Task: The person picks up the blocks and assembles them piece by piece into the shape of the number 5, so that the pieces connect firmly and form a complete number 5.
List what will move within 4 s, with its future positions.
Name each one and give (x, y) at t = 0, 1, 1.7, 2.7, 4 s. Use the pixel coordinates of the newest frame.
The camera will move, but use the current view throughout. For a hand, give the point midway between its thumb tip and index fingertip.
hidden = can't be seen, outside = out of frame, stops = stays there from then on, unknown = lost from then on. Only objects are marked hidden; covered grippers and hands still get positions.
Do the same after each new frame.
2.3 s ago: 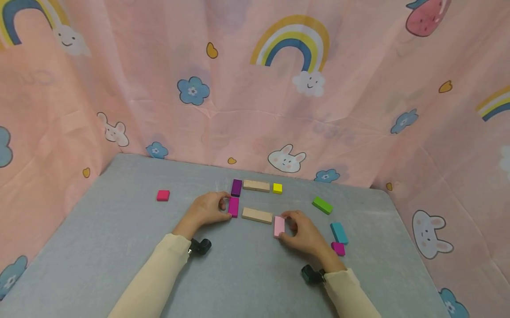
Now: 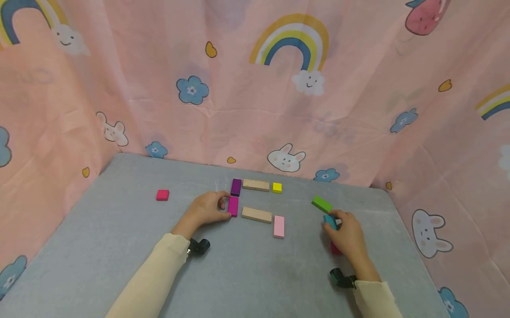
blue rectangular block: (331, 223) (293, 241) (280, 250) (277, 255) (276, 253)
right hand: (334, 218) (295, 238) (284, 246) (284, 255) (285, 252)

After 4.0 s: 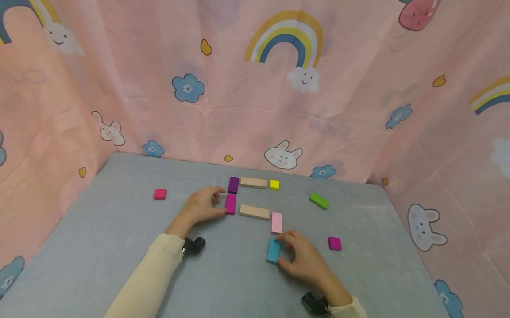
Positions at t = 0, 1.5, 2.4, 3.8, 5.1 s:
small lime green square block: hidden (207, 206) (239, 238) (255, 257) (255, 257)
left hand: (234, 201) (217, 206) (247, 239) (262, 256) (263, 256)
right hand: (283, 248) (282, 249) (282, 249) (282, 248) (320, 195)

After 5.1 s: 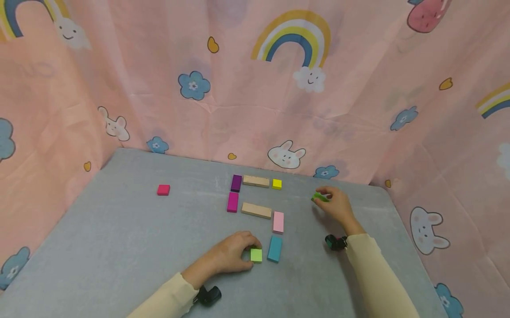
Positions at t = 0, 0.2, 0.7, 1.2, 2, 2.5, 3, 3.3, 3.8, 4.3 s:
green rectangular block: (321, 198) (320, 198) (321, 200) (320, 201) (304, 203) (290, 205) (274, 212) (259, 220) (239, 243) (236, 251)
left hand: (264, 255) (265, 253) (249, 223) (238, 201) stops
right hand: (322, 195) (323, 196) (326, 197) (325, 198) (310, 201) (295, 203) (278, 211) (264, 220) (244, 241) (240, 249)

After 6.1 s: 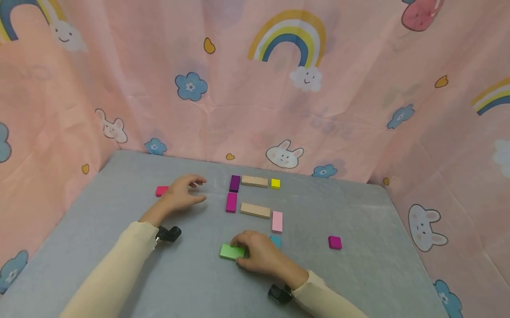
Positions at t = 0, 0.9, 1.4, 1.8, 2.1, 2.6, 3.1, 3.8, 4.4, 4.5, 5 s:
coral pink square block: (162, 191) (162, 191) (164, 193) (174, 201) (186, 215) (202, 233) (208, 242) (209, 244) stops
magenta square block: (335, 242) (335, 242) (335, 242) (335, 242) (335, 242) (335, 242) (335, 242) (334, 241) (323, 233) (314, 229) (284, 218)
left hand: (214, 189) (174, 189) (174, 193) (185, 202) (197, 215) (213, 233) (219, 241) (219, 244) (222, 243) (223, 242) (218, 239)
right hand: (242, 252) (245, 253) (254, 244) (267, 237) (281, 233) (310, 228) (337, 234) (339, 241) (327, 232) (318, 228) (287, 219)

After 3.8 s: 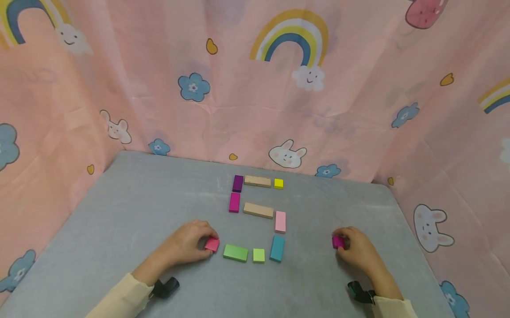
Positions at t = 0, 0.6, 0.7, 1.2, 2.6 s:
magenta square block: (338, 241) (327, 233) (318, 229) (287, 217) hidden
right hand: (343, 241) (330, 232) (321, 228) (290, 219) unknown

